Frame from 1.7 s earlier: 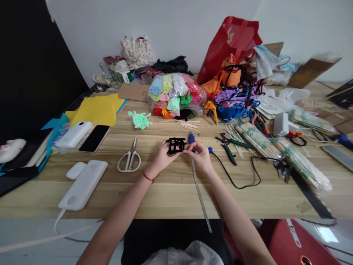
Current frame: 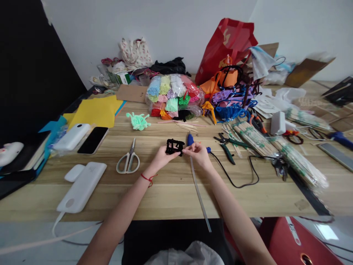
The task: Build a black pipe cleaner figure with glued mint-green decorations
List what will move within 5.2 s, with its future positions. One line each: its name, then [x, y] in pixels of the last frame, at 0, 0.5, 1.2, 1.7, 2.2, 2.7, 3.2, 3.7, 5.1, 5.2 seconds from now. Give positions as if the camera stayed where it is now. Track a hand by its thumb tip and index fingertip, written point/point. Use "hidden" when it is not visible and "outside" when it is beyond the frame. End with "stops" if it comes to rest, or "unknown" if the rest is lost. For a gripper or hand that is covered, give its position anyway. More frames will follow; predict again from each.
black pipe cleaner figure: [175, 146] [172, 142] [172, 144] [172, 142] [174, 142] [174, 142] [174, 143] [173, 142] [167, 137] [167, 138]
left hand: [181, 154]/[180, 151] [177, 150]/[177, 144] [178, 150]/[177, 147] [177, 149]/[177, 145] [179, 150]/[180, 143] [180, 150]/[180, 144] [180, 150]/[180, 144] [179, 149]/[178, 144] [173, 145]/[171, 140] [174, 145]/[172, 140]
right hand: [183, 151]/[194, 152] [213, 135]/[218, 140] [185, 149]/[182, 148] [181, 151]/[180, 148] [183, 150]/[182, 148] [183, 149]/[183, 148] [182, 151]/[182, 148] [197, 153]/[191, 139] [194, 142]/[191, 152] [194, 142]/[191, 152]

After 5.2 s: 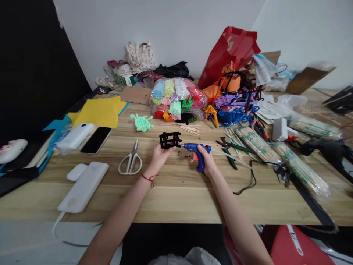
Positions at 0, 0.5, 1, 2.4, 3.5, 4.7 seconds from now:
right hand: [197, 145]/[194, 155] [197, 146]/[195, 157] [197, 146]/[196, 152] [196, 146]/[196, 150] [196, 145]/[193, 148] [196, 146]/[192, 147]

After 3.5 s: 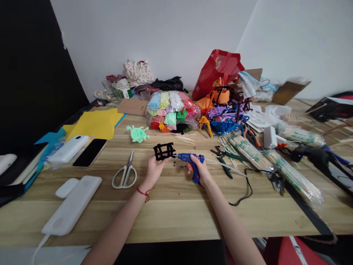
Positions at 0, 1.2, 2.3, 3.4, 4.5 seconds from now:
right hand: [191, 156]/[188, 158] [191, 156]/[187, 158] [190, 160]/[193, 147] [185, 158]/[192, 150] [197, 154]/[191, 150]

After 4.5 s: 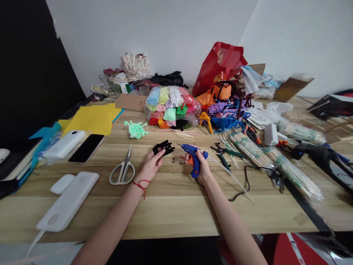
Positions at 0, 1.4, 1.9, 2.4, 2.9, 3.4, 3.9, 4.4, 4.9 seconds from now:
left hand: [166, 151]/[163, 152] [174, 155]/[171, 154] [172, 155]/[171, 153] [169, 152]/[170, 147] stops
right hand: [197, 150]/[191, 146] [197, 151]/[192, 143] [197, 152]/[191, 144] [200, 151]/[195, 148] [197, 152]/[192, 150] [195, 152]/[190, 151] [193, 153]/[188, 153] stops

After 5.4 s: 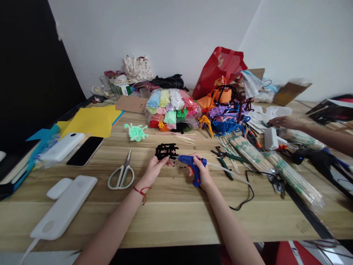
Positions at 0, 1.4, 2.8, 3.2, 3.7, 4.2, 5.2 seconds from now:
black pipe cleaner figure: [167, 151] [165, 151] [159, 149] [162, 150] [161, 150] [162, 151] [170, 157]
blue hot glue gun: [192, 163] [192, 162] [198, 152] [200, 156] stops
left hand: [170, 157]/[173, 153] [169, 157]/[168, 161] [163, 153]/[161, 150] [164, 153]/[164, 150] [165, 154]/[164, 150] [166, 154]/[165, 151] [171, 160]/[171, 160]
right hand: [193, 158]/[189, 159] [193, 158]/[190, 158] [192, 156]/[194, 156] [187, 158]/[187, 158] [186, 160]/[188, 160] [184, 161]/[184, 161] [178, 166]/[177, 162]

